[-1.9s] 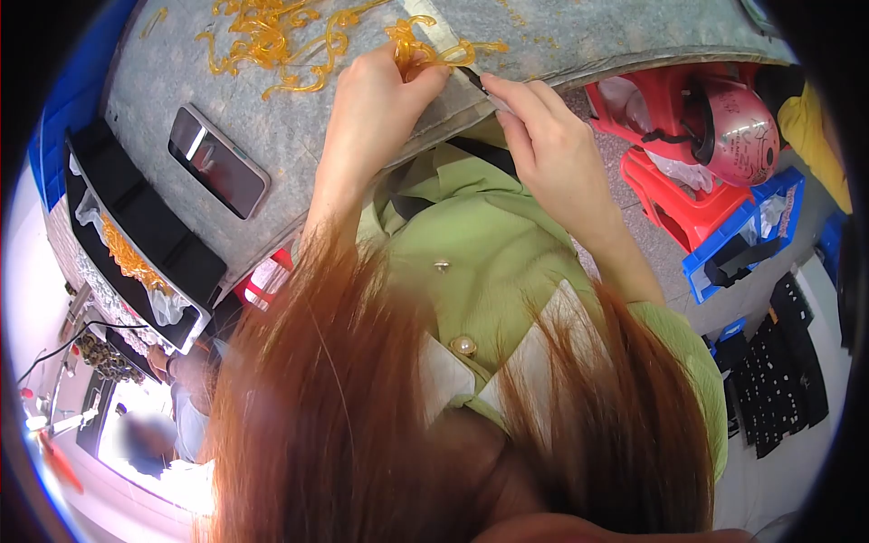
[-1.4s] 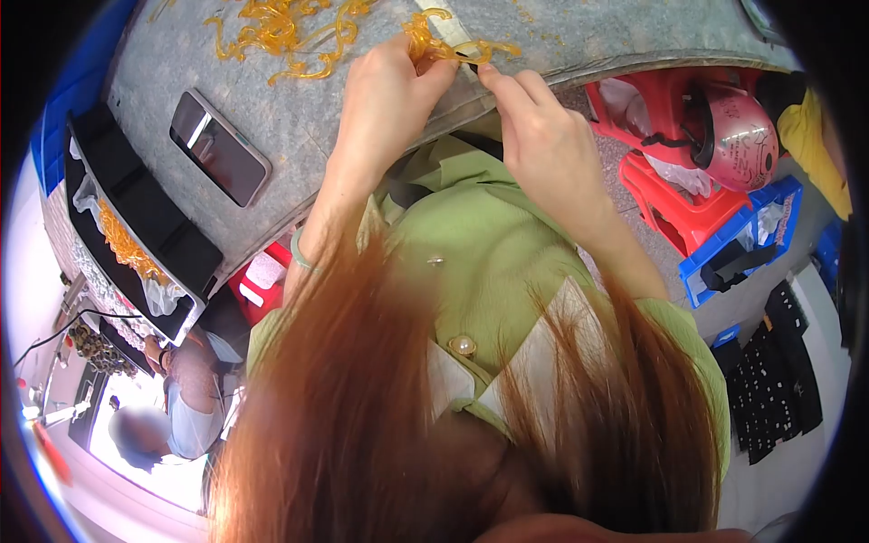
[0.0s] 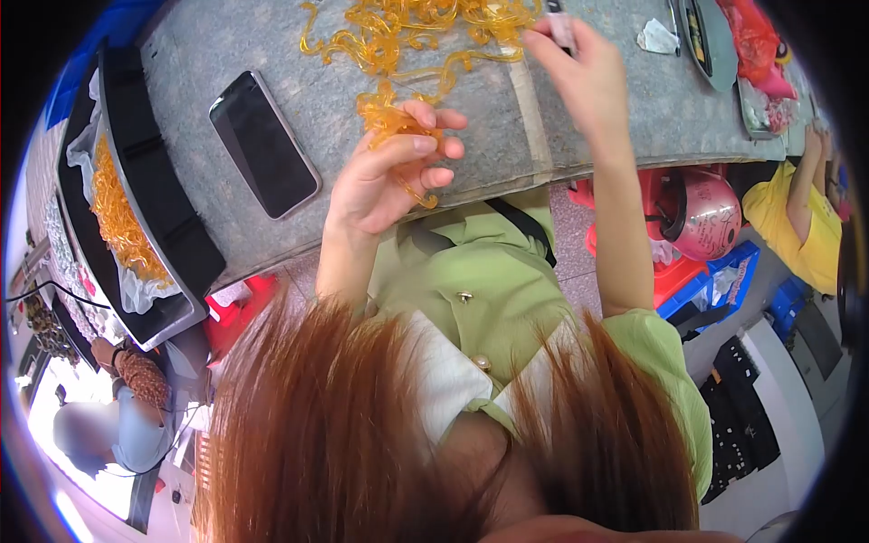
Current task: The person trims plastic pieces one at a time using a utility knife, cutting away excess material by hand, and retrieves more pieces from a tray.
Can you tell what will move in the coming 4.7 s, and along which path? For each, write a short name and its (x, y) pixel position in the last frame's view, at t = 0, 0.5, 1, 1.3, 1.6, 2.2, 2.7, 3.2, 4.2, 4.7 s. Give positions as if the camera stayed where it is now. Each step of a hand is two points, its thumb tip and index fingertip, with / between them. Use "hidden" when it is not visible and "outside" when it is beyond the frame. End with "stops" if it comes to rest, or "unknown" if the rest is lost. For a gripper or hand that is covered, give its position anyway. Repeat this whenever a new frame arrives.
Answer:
utility knife with black blade: (559, 24) (580, 149) (581, 168) (587, 173) (586, 196) (564, 179) (551, 164) (600, 138) (586, 140) (575, 162)
bunch of amber plastic pieces: (396, 128) (465, 116) (488, 128) (505, 127) (520, 127) (524, 133) (520, 141) (435, 119) (483, 132) (502, 126)
curved amber plastic piece: hidden (562, 111) (561, 133) (566, 137) (557, 138) (563, 142) (560, 142) hidden hidden hidden
curved amber plastic piece: hidden hidden hidden hidden hidden hidden hidden hidden (542, 118) (578, 124)
left hand: (425, 123)/(434, 116) (519, 132)/(528, 123) (540, 145)/(535, 145) (538, 152)/(524, 145) (531, 144)/(506, 139) (529, 151)/(513, 145) (533, 153)/(519, 142) (456, 99)/(459, 95) (531, 139)/(528, 144) (549, 145)/(548, 152)
right hand: (531, 35)/(536, 30) (572, 144)/(552, 137) (561, 160)/(550, 151) (576, 158)/(563, 146) (590, 206)/(589, 179) (567, 199)/(566, 170) (561, 207)/(560, 168) (582, 143)/(591, 125) (556, 145)/(544, 134) (559, 159)/(564, 138)

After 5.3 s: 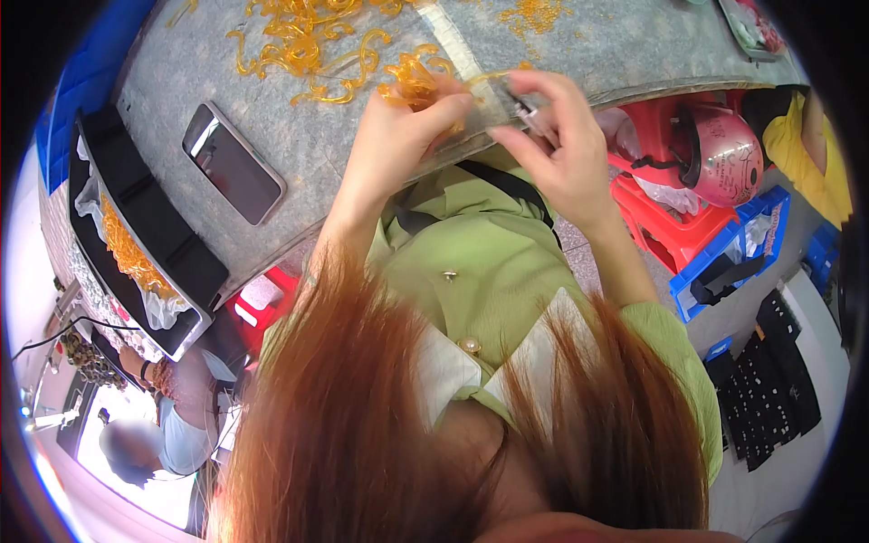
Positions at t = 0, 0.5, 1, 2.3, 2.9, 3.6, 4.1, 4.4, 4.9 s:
utility knife with black blade: (530, 118) (522, 121) (509, 120) (488, 56) (473, 57) (503, 79) (526, 96) (553, 99) (560, 143)
bunch of amber plastic pieces: (414, 81) (446, 80) (449, 83) (321, 119) (345, 113) (398, 92) (413, 85) (428, 88) (434, 78)
curved amber plastic piece: hidden hidden hidden hidden (463, 69) (473, 83) (478, 85) (493, 83) (494, 72)
left hand: (464, 99)/(461, 104) (465, 94)/(452, 93) (467, 97)/(456, 94) (334, 115)/(340, 98) (387, 95)/(395, 79) (448, 103)/(448, 98) (471, 100)/(468, 97) (480, 98)/(476, 99) (466, 95)/(455, 101)
right hand: (520, 122)/(513, 87) (529, 139)/(521, 108) (525, 144)/(512, 111) (467, 67)/(472, 41) (435, 76)/(432, 60) (463, 92)/(463, 83) (491, 104)/(481, 98) (521, 99)/(510, 89) (559, 154)/(551, 121)

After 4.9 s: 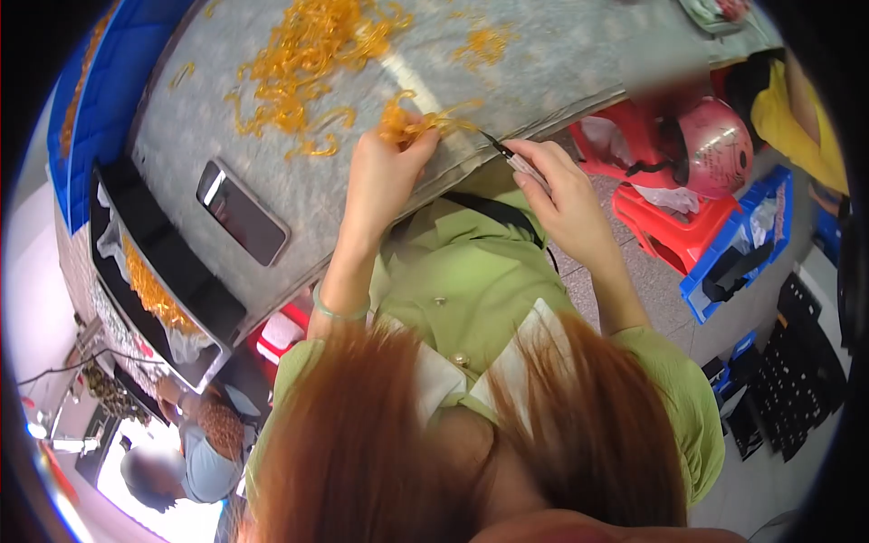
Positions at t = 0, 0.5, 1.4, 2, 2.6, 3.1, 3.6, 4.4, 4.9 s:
utility knife with black blade: (523, 166) (479, 148) (467, 148) (476, 160) (489, 160) (504, 160) (495, 147) (484, 129) (482, 138)
bunch of amber plastic pieces: (402, 124) (411, 117) (416, 118) (396, 128) (348, 148) (358, 155) (378, 149) hidden hidden
curved amber plastic piece: (455, 109) (455, 107) (459, 112) (446, 129) hidden hidden hidden hidden hidden
left hand: (432, 135)/(425, 141) (435, 128)/(421, 129) (431, 133)/(423, 129) (424, 133)/(417, 142) (378, 132)/(380, 140) (411, 152)/(413, 154) (415, 153)/(421, 138) (189, 292)/(153, 291) (125, 247)/(98, 251)
right hand: (523, 177)/(512, 147) (497, 165)/(480, 136) (497, 180)/(473, 140) (488, 198)/(482, 160) (516, 181)/(523, 155) (453, 159)/(441, 135) (462, 136)/(453, 127) (452, 95)/(445, 73) (447, 108)/(442, 92)

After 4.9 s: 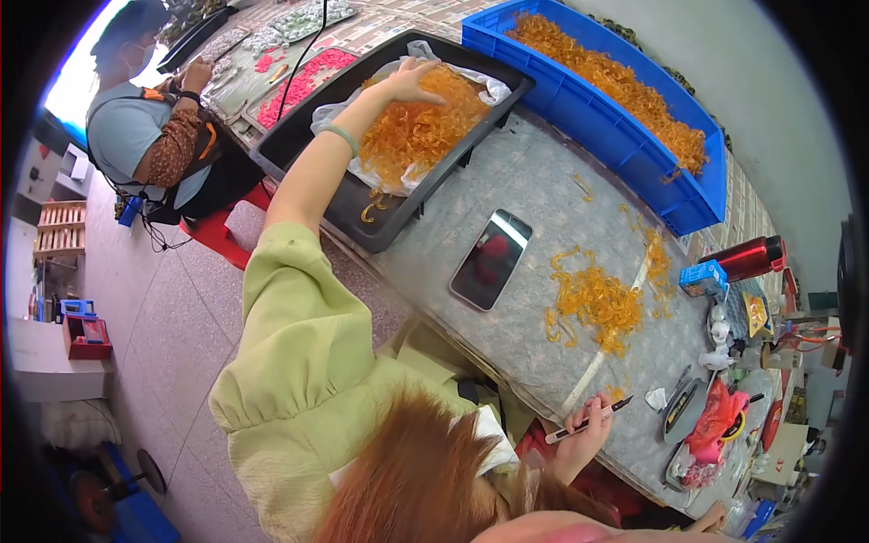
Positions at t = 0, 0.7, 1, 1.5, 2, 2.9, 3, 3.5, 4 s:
utility knife with black blade: (588, 421) (589, 422) (588, 420) (588, 430) (585, 438) (590, 445) (591, 446) (591, 439) (595, 446)
left hand: (440, 103)/(438, 63) (393, 114)/(407, 88) (430, 79)/(432, 44) (464, 15)/outside (641, 67)/(668, 8) unknown
right hand: (600, 401)/(602, 394) (599, 402)/(600, 396) (599, 402)/(602, 395) (604, 407)/(610, 398) (586, 420)/(588, 413) (593, 429)/(596, 421) (594, 430)/(595, 423) (584, 426)/(584, 420) (593, 433)/(593, 425)

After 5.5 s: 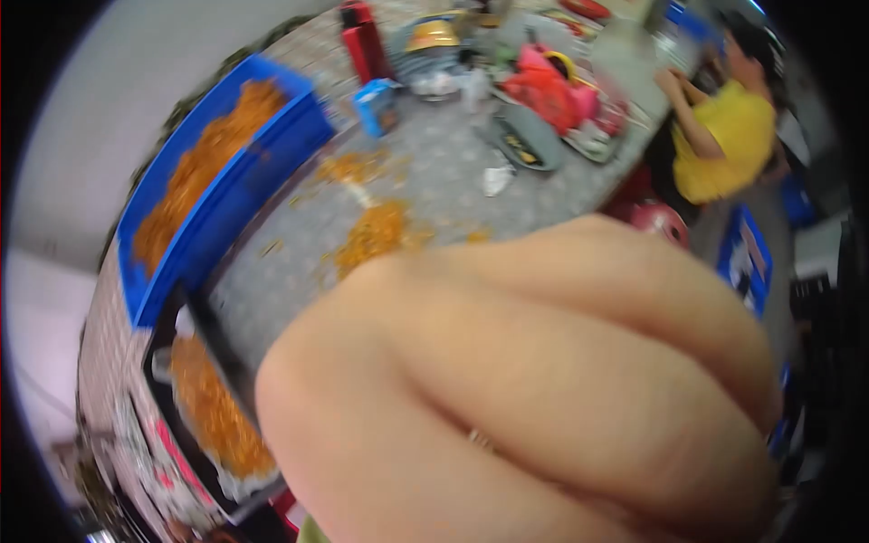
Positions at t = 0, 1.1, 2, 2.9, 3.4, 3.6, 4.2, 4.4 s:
utility knife with black blade: hidden hidden (534, 287) (503, 270) (512, 277) (497, 291) (475, 300) (474, 301)
curved amber plastic piece: hidden hidden hidden hidden hidden (386, 275) (432, 309) (437, 307)
left hand: (602, 476)/(620, 464) outside/(584, 512) (523, 502)/(539, 501) (413, 290)/(412, 280) (380, 241)/(375, 239) (371, 273)/(378, 271) (427, 309)/(434, 305) (435, 309)/(442, 305)
right hand: (506, 293)/(502, 285) (569, 268)/(569, 254) (519, 272)/(514, 261) (493, 262)/(483, 246) (499, 269)/(492, 254) (484, 286)/(473, 281) (459, 302)/(453, 299) (457, 306)/(452, 305)

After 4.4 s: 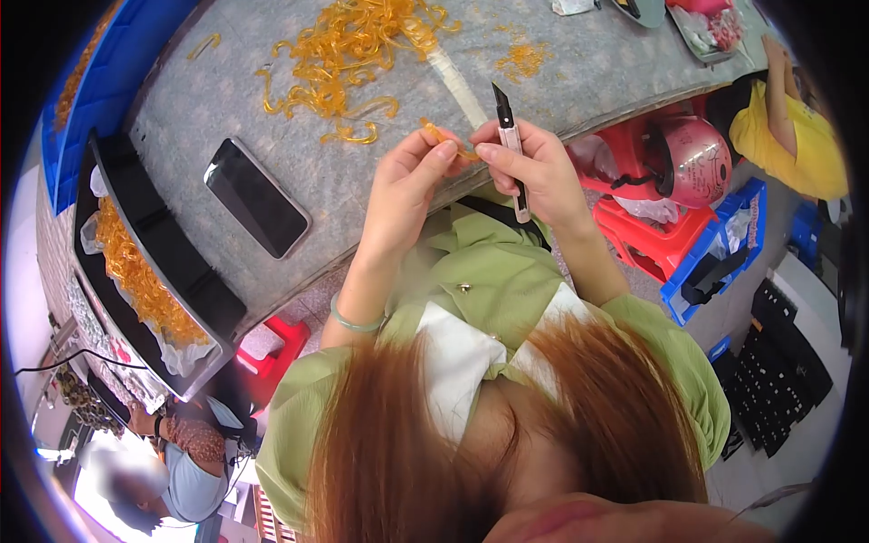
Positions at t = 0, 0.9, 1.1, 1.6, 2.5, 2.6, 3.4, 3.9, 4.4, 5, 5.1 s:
utility knife with black blade: (512, 149) (570, 121) (630, 85) (619, 77) (544, 137) (542, 138) (542, 160) (518, 153) (508, 150) (506, 155) (509, 159)
curved amber plastic piece: (449, 141) (482, 131) hidden hidden (519, 125) (518, 130) (501, 115) (498, 124) stops
left hand: (446, 144)/(457, 140) (462, 141)/(465, 139) (451, 133)/(451, 129) (484, 142)/(483, 137) (500, 151)/(494, 142) (494, 152)/(489, 141) (481, 138)/(472, 134) (476, 145)/(468, 142) stops
right hand: (484, 149)/(474, 144) (544, 126)/(548, 98) (612, 63)/(601, 39) (602, 79)/(587, 64) (521, 139)/(512, 138) (515, 144)/(507, 140) (545, 168)/(542, 141) (530, 171)/(524, 149) (528, 183)/(517, 151) (521, 192)/(513, 158) (525, 193)/(517, 161)

